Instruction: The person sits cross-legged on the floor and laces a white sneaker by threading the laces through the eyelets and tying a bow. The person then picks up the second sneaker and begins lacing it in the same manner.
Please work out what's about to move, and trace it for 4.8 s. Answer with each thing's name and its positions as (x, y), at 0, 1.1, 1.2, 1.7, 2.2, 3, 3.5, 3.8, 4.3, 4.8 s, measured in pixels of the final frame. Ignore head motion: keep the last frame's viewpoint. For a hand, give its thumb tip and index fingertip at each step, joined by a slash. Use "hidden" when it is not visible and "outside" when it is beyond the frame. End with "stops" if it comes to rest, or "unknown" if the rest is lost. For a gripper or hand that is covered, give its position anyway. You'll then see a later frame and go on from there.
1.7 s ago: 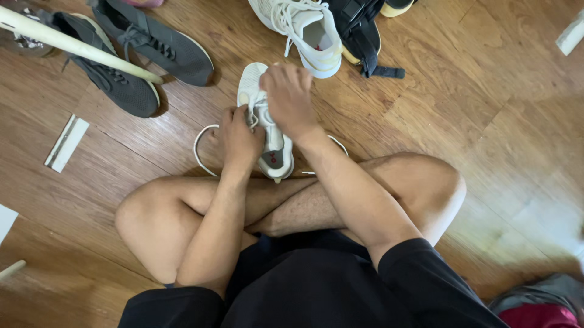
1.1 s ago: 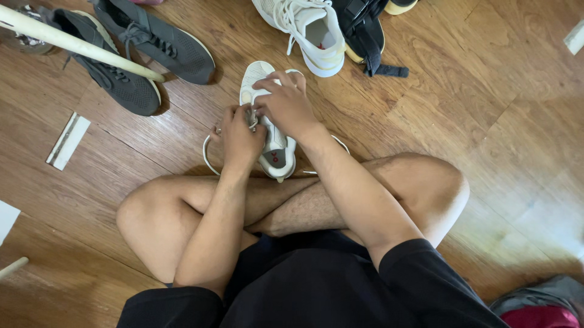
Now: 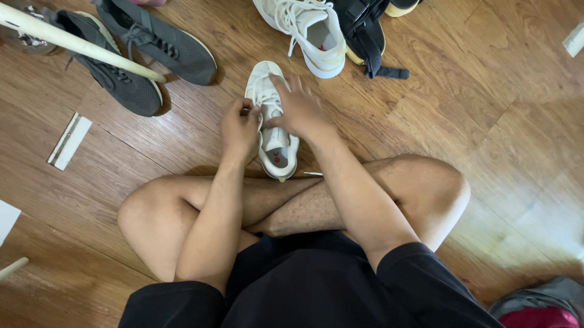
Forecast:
white shoelace: (262, 102) (249, 90) (252, 99) (254, 102) (254, 102) (254, 101) (252, 102) stops
left hand: (258, 108)/(256, 108) (261, 88)/(239, 86) (264, 101)/(246, 104) (258, 111)/(256, 111) (249, 107)/(250, 113) (256, 109)/(253, 107) (253, 107)/(253, 108) stops
right hand: (264, 125)/(270, 76) (269, 124)/(266, 82) (270, 123)/(266, 82) (269, 122)/(265, 81) (265, 125)/(265, 81) (263, 119)/(264, 92) (259, 115)/(260, 114) stops

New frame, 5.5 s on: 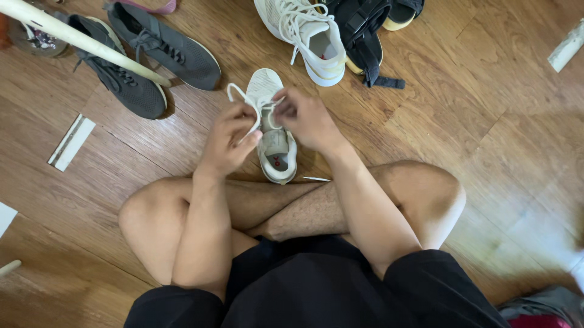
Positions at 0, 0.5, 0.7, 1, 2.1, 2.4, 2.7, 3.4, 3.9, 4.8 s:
white shoelace: (263, 108) (272, 112) (278, 113) (276, 112) (275, 111) (276, 111) (274, 111) (277, 114) (277, 108) (279, 121)
left hand: (262, 131)/(255, 138) (258, 109)/(258, 102) (271, 112)/(269, 109) (272, 118)/(269, 111) (272, 119)/(265, 104) (277, 120)/(268, 102) (279, 121)/(269, 99) (280, 123)/(272, 100) (266, 123)/(266, 96) (263, 126)/(271, 103)
right hand: (278, 123)/(272, 103) (285, 107)/(285, 96) (283, 107)/(282, 98) (284, 113)/(279, 102) (283, 102)/(280, 92) (284, 111)/(278, 97) (276, 110)/(276, 96) (280, 111)/(279, 107) (280, 106)/(279, 98) (285, 119)/(287, 106)

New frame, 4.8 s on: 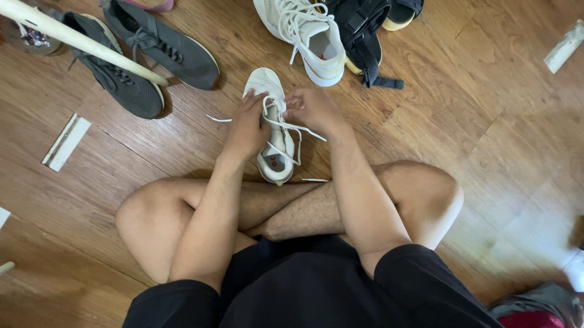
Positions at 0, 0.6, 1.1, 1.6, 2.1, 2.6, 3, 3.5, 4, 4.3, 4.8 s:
white shoelace: (279, 120) (281, 104) (279, 113) (290, 110) (279, 117) (285, 120) (284, 121) (289, 107) (287, 106) (284, 102) (283, 101)
right hand: (285, 118)/(287, 105) (290, 83)/(282, 82) (280, 116)/(280, 109) (297, 75)/(296, 71) (281, 109)/(280, 105) (291, 112)/(289, 100) (286, 112)/(284, 109) (299, 77)/(315, 60) (287, 114)/(291, 111) (290, 103)/(283, 95) (282, 110)/(282, 103)

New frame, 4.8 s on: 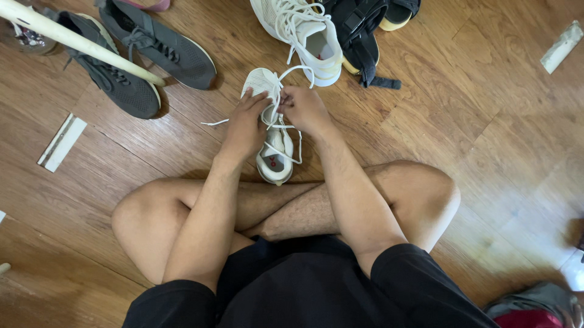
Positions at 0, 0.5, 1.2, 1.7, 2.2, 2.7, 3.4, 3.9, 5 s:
left hand: (260, 123)/(271, 102) (253, 123)/(267, 102) (257, 126)/(271, 101) (261, 126)/(265, 95) (256, 125)/(266, 96) (256, 117)/(259, 97) (265, 113)/(262, 104) (260, 114)/(257, 106) (257, 116)/(256, 104)
right hand: (279, 111)/(278, 104) (285, 80)/(283, 81) (283, 114)/(286, 105) (275, 111)/(276, 107) (296, 84)/(295, 81) (268, 106)/(276, 92) (275, 100)/(280, 90) (277, 105)/(277, 95) (276, 105)/(267, 88)

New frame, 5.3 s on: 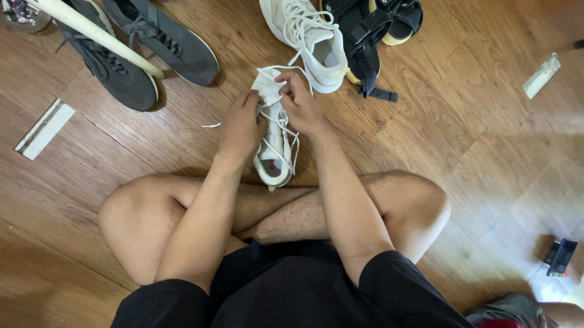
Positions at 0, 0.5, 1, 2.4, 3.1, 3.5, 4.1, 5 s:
white sneaker: (271, 128) (273, 127) (257, 125) (262, 125) stops
white shoelace: (276, 102) (279, 104) (269, 104) (276, 91) (280, 89) (276, 98) (274, 101) (279, 87)
left hand: (259, 119)/(261, 103) (261, 122)/(267, 100) (241, 116)/(253, 97) (249, 120)/(259, 99) stops
right hand: (287, 98)/(278, 81) (285, 106)/(285, 101) (279, 97)/(283, 91) (285, 72)/(288, 72) (299, 70)/(298, 68) (268, 99)/(273, 99) (267, 105)/(270, 98) (277, 94)/(286, 97)

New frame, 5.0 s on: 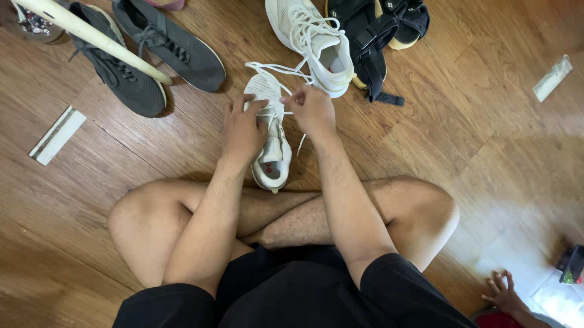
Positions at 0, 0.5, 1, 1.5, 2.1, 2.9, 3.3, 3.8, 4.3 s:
white shoelace: (285, 94) (291, 90) (288, 87) (288, 86) (290, 89) (292, 79) (292, 79) (292, 79) (290, 83)
left hand: (259, 127)/(264, 106) (259, 126)/(264, 106) (258, 126)/(264, 107) (259, 124)/(264, 105) (258, 124)/(262, 106) (262, 114)/(257, 114) (260, 103)/(257, 107) (256, 113)/(256, 111) (258, 116)/(246, 107)
right hand: (282, 101)/(291, 103) (305, 75)/(305, 78) (281, 88)/(283, 89) (286, 88)/(286, 90) (292, 94)/(289, 94) (269, 119)/(275, 90) (270, 127)/(271, 93) (268, 125)/(267, 88) (266, 125)/(266, 89)

